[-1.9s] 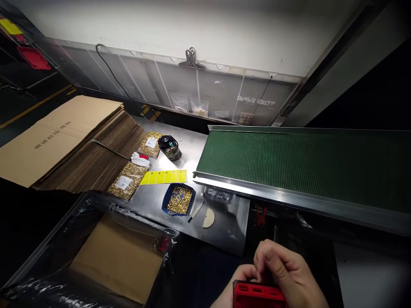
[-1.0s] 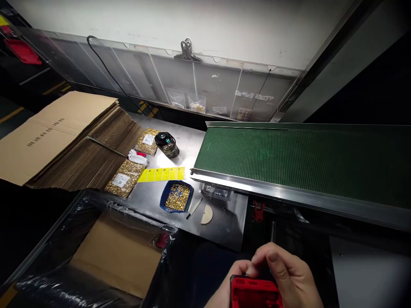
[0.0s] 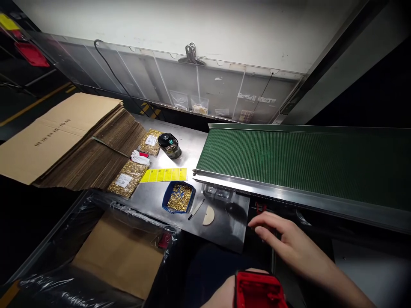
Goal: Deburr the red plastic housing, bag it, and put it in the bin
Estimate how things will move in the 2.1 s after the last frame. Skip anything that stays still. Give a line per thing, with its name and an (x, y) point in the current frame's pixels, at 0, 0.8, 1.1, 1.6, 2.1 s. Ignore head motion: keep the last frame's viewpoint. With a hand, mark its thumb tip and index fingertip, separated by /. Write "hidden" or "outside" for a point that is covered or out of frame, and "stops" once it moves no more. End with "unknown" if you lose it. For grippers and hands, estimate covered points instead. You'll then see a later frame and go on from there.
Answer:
red plastic housing: (259, 292) (252, 285) (245, 261) (242, 254) (239, 255)
left hand: outside/(279, 294) (229, 258)/(255, 251) (219, 234)/(251, 238) (221, 225)/(245, 228) (217, 223)/(253, 232)
right hand: (255, 232)/(249, 236) outside/(252, 240) outside/(260, 249) (258, 302)/(248, 260) (267, 267)/(259, 225)

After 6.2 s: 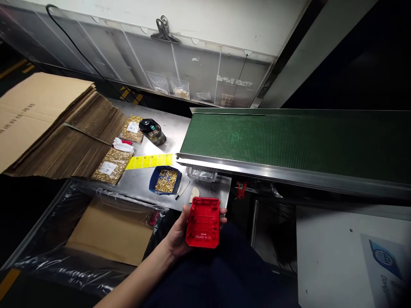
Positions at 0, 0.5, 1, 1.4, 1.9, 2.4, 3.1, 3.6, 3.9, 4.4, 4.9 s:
red plastic housing: (204, 222) (199, 219) (195, 215) (193, 216) (203, 216) (202, 222) (207, 226) (205, 227) (208, 232) (200, 232) (205, 218)

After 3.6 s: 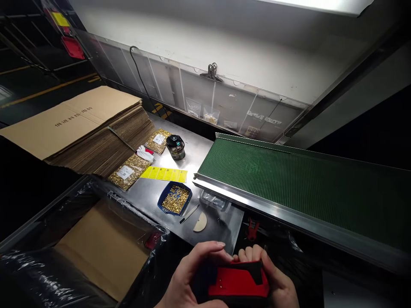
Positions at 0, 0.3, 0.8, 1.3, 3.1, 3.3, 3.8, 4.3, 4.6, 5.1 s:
red plastic housing: (238, 281) (243, 291) (229, 285) (231, 263) (207, 278) (208, 257) (190, 263) (179, 294) outside outside
small metal clippers: (219, 219) (219, 219) (219, 219) (219, 219) (219, 219) (219, 219) (219, 219) (222, 226) (238, 229) (265, 245)
left hand: outside/(221, 248) (226, 279)/(231, 279) (222, 257)/(220, 275) (212, 239)/(228, 247) (189, 257)/(212, 223) (196, 285)/(199, 218) (178, 255)/(198, 246) (167, 281)/(190, 269) (195, 300)/(215, 286) outside/(247, 307)
right hand: (265, 250)/(260, 273) (255, 261)/(250, 289) (240, 268)/(233, 288) (243, 266)/(234, 238) outside/(226, 258) (231, 259)/(216, 241) (199, 243)/(193, 230) (221, 228)/(224, 223) (235, 235)/(237, 232) (266, 249)/(262, 244)

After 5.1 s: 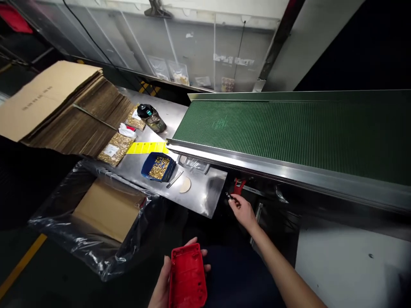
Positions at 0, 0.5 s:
red plastic housing: (187, 276) (116, 283)
small metal clippers: (229, 197) (115, 269)
left hand: (169, 252)/(193, 241) (94, 289)/(144, 245)
right hand: (229, 199)/(229, 197) (123, 279)/(119, 266)

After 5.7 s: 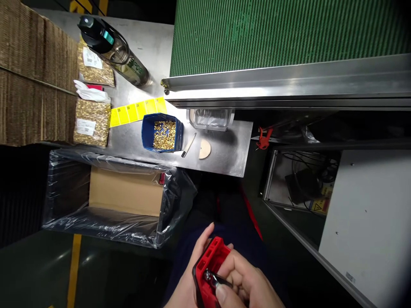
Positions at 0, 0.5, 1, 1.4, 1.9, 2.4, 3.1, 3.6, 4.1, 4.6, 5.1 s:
red plastic housing: (212, 272) (211, 275) (203, 273) (184, 283) outside outside outside outside outside outside outside
small metal clippers: hidden hidden (205, 280) (211, 269) (144, 297) (98, 302) outside outside outside (222, 209) (227, 150)
left hand: outside/(208, 230) outside/(212, 236) outside/(207, 232) outside/(189, 229) outside/(147, 233) unknown

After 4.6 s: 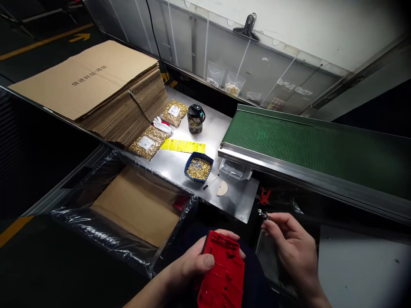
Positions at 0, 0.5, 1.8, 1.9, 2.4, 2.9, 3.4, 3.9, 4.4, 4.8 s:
red plastic housing: (222, 271) (224, 240) (236, 214) (239, 213) (264, 202) (253, 211) (264, 237) (260, 230) (263, 232) (256, 235)
small metal clippers: (264, 216) (244, 193) (247, 189) stops
beige half-round pad: (222, 188) (222, 188) (245, 216) (248, 216) (269, 199) (255, 217) (250, 209) (257, 239) (253, 249) (245, 236)
left hand: (214, 261)/(236, 238) (210, 209)/(231, 211) (215, 201)/(228, 206) (217, 200)/(230, 204) (256, 202)/(254, 199) (246, 206)/(251, 215) (252, 211)/(247, 203) (245, 206)/(245, 203) (248, 204)/(252, 209) (241, 208)/(247, 213)
right hand: (263, 221)/(263, 217) (241, 196)/(244, 198) (253, 214)/(250, 209) (256, 214)/(254, 210) (283, 200)/(271, 198) (258, 203)/(254, 206) (263, 212)/(258, 209) (283, 237)/(283, 234) (275, 234)/(276, 233) (268, 238)/(270, 235)

